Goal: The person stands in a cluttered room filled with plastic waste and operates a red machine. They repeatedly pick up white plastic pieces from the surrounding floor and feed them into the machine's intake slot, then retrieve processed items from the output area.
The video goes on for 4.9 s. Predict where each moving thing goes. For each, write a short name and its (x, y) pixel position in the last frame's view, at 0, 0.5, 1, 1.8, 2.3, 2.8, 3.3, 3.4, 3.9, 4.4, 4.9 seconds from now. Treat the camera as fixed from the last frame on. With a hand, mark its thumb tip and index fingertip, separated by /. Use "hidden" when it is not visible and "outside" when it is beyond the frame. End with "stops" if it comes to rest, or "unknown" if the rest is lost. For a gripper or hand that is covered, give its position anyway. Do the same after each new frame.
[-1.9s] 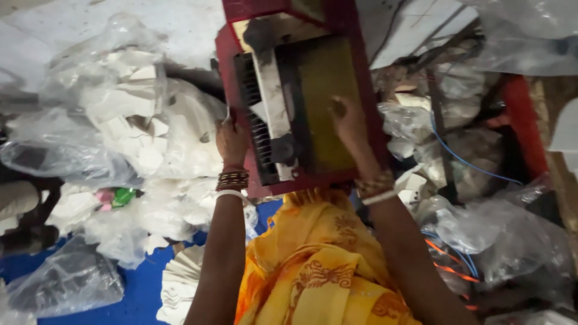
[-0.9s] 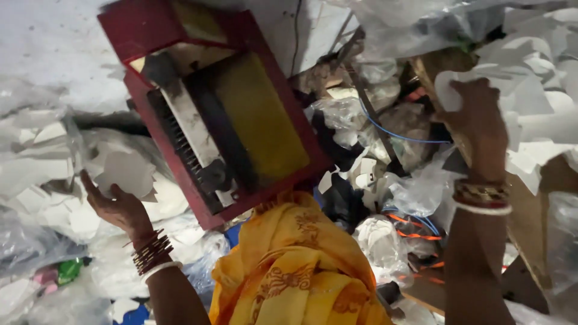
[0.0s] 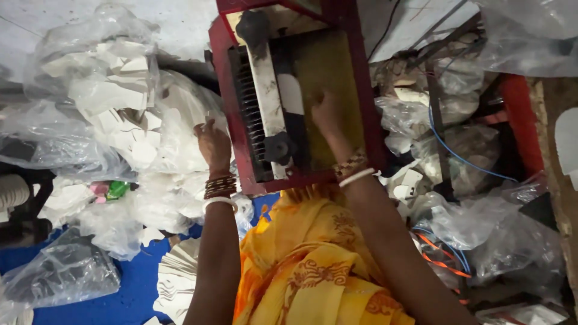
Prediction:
stack of white cut pieces: (208, 125) (207, 112) (186, 120) (212, 121) (214, 116) (194, 107) (181, 123) (189, 129) (221, 115) (220, 113) (206, 102)
white rounded cut piece: (289, 93) (228, 100) hidden hidden hidden hidden hidden hidden hidden hidden hidden
white rounded cut piece: hidden (573, 124) (567, 124) (284, 93) (235, 99) hidden hidden hidden hidden hidden hidden
white rounded cut piece: hidden hidden hidden hidden outside (571, 127) outside (481, 77) (298, 89) (238, 100) hidden
white rounded cut piece: hidden hidden hidden hidden hidden hidden hidden hidden hidden outside (571, 141)
left hand: (215, 129)/(214, 121) (219, 108)/(204, 107) (173, 131)/(154, 113) (212, 129)/(210, 124) (234, 110)/(226, 115) (186, 110)/(177, 107) (171, 131)/(172, 127) (177, 131)/(177, 129) (224, 120)/(222, 114) (236, 110)/(225, 113) (199, 112)/(173, 92)
right hand: (312, 97)/(321, 87) (543, 131)/(568, 122) (576, 139)/outside (303, 97)/(308, 88) (539, 125)/(556, 121) (542, 152)/(556, 140) outside (498, 101)/(508, 93) (309, 98)/(312, 92) (557, 128)/(574, 120) (547, 150)/outside

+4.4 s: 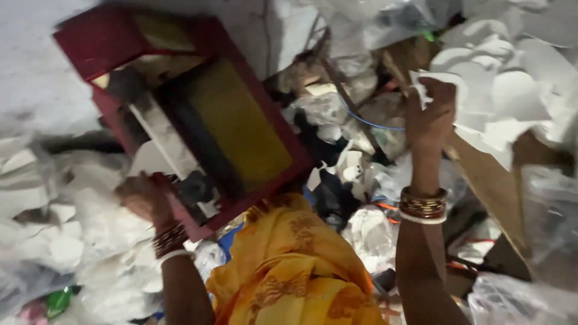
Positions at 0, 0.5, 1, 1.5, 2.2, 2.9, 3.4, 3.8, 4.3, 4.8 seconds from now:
stack of white cut pieces: (134, 181) (101, 182) (98, 208) (122, 177) (136, 173) (113, 193) (124, 179) (123, 172) (118, 185) (91, 206)
white rounded cut piece: (435, 88) (436, 94) (305, 105) (193, 143) (150, 159) hidden hidden hidden hidden hidden
white rounded cut piece: hidden hidden hidden hidden (457, 85) (352, 37) (215, 122) (145, 152) (126, 172) hidden
left hand: (150, 170)/(140, 179) (98, 194)/(55, 188) (93, 224)/(96, 210) (135, 182)/(126, 171) (139, 172)/(127, 164) (107, 205)/(103, 193) (140, 180)/(134, 177) (150, 168)/(139, 169) (123, 181)/(116, 186) (87, 221)/(66, 213)
right hand: (419, 89)/(426, 79) (426, 106)/(473, 94) (326, 99)/(333, 92) (216, 125)/(213, 108) (428, 101)/(472, 76) (336, 68)/(333, 56) (226, 134)/(232, 126) (245, 135)/(249, 122) (439, 111)/(464, 84) (482, 97)/(488, 98)

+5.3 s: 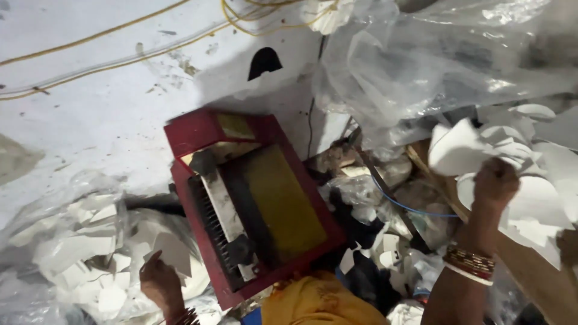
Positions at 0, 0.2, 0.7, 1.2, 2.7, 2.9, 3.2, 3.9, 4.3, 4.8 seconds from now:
stack of white cut pieces: (172, 253) (172, 256) (183, 237) (181, 231) (174, 244) (179, 245) (182, 231) (180, 225) stops
white rounded cut piece: (456, 149) (556, 165) (317, 179) (236, 205) hidden hidden hidden hidden hidden hidden
white rounded cut piece: hidden hidden hidden hidden (489, 165) (341, 152) (267, 182) (206, 210) (211, 208) (212, 212)
left hand: (158, 261)/(160, 253) (159, 265)/(161, 256) (178, 245)/(178, 237) (200, 230)/(194, 226) (164, 248)/(165, 241) (178, 249)/(179, 241) (190, 231)/(188, 223) (201, 219)/(191, 221) (198, 226)/(184, 231) (199, 219)/(194, 228)
right hand: (496, 162)/(497, 164) (550, 180)/(567, 171) (336, 170)/(336, 159) (257, 189)/(254, 175) (420, 138)/(420, 129) (335, 158)/(336, 153) (282, 185)/(284, 180) (447, 174)/(453, 167) (400, 185)/(400, 173) (357, 187)/(357, 177)

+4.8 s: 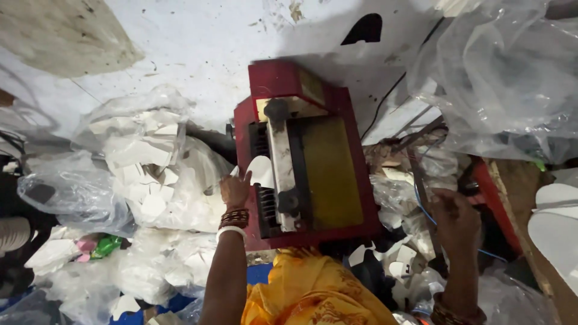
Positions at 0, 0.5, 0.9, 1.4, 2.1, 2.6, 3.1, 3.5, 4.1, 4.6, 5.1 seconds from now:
stack of white cut pieces: (233, 173) (238, 169) (232, 167) (217, 179) (218, 176) (240, 171) (241, 164) (244, 150) (228, 172) (251, 167) (251, 163)
white rounded cut piece: (261, 172) (266, 168) (250, 169) hidden hidden hidden hidden hidden hidden hidden hidden
white rounded cut piece: hidden hidden hidden (551, 231) (456, 154) (315, 149) (257, 156) (255, 150) hidden hidden hidden
white rounded cut piece: hidden hidden hidden hidden hidden hidden hidden outside (441, 152) (329, 148) (309, 158)
left hand: (249, 173)/(240, 179) (250, 171)/(243, 172) (239, 169)/(235, 169) (208, 176)/(189, 157) (211, 182)/(213, 174) (239, 176)/(241, 167) (254, 158)/(244, 163) (242, 148)/(236, 146) (223, 178)/(224, 167) (257, 172)/(258, 167) (265, 168)/(258, 165)
right hand: (437, 201)/(439, 191) (414, 196)/(414, 189) (453, 201)/(454, 193) (520, 241)/(550, 224) (470, 166)/(473, 160) (323, 145)/(327, 139) (463, 192)/(472, 184) (566, 255)/outside (479, 164)/(484, 161) (342, 145)/(342, 139) (330, 156)/(332, 143)

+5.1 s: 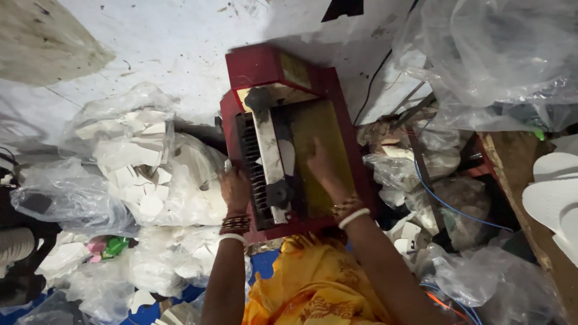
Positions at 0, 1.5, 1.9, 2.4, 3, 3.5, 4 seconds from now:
stack of white cut pieces: (227, 167) (200, 183) (213, 169) (228, 162) (216, 159) (192, 187) (209, 178)
white rounded cut piece: hidden (348, 143) (292, 149) (246, 158) hidden hidden hidden
white rounded cut piece: hidden hidden hidden hidden (553, 192) (395, 156) (289, 147)
left hand: (241, 171)/(235, 169) (193, 185)/(195, 178) (222, 173)/(225, 165) (234, 159)/(223, 156) (209, 158)/(203, 155) (185, 189)/(178, 175) (208, 180)/(213, 174)
right hand: (306, 152)/(308, 138) (357, 140)/(361, 128) (298, 138)/(304, 126) (489, 190)/(494, 179) (531, 198)/(572, 213) (408, 161)/(417, 145) (284, 136)/(289, 124)

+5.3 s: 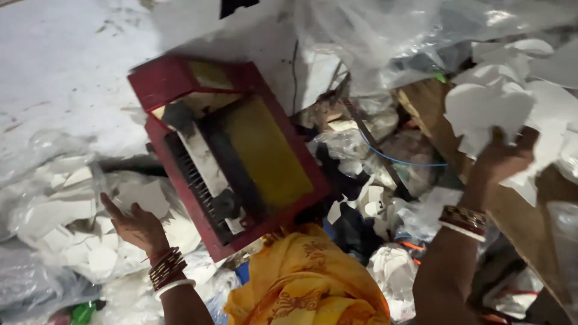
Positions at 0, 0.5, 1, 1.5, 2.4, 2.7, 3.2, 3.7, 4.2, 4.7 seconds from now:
stack of white cut pieces: (143, 199) (152, 222) (165, 200) (166, 191) (137, 211) (157, 207) (173, 188) (146, 170) (130, 210) (161, 200)
white rounded cut piece: (488, 113) (330, 116) (233, 151) (187, 167) hidden hidden hidden hidden hidden hidden
white rounded cut piece: hidden hidden hidden hidden (282, 113) (233, 142) (193, 163) (160, 163) hidden hidden
white rounded cut piece: hidden hidden hidden hidden hidden hidden hidden (464, 97) (400, 76) (236, 140)
left hand: (135, 208)/(98, 196) (143, 225)/(146, 217) (172, 203)/(174, 195) (176, 178)/(173, 185) (132, 223)/(133, 213) (151, 215)/(152, 205) (192, 176)/(184, 182) (151, 173)/(137, 170) (127, 219)/(83, 218) (157, 206)/(159, 198)
right hand: (503, 125)/(520, 126) (373, 120)/(373, 108) (257, 151)/(257, 139) (423, 132)/(436, 125) (299, 125)/(302, 117) (245, 149)/(248, 141) (386, 114)/(391, 110) (465, 101)/(493, 80) (417, 90)/(427, 77) (245, 142)/(248, 133)

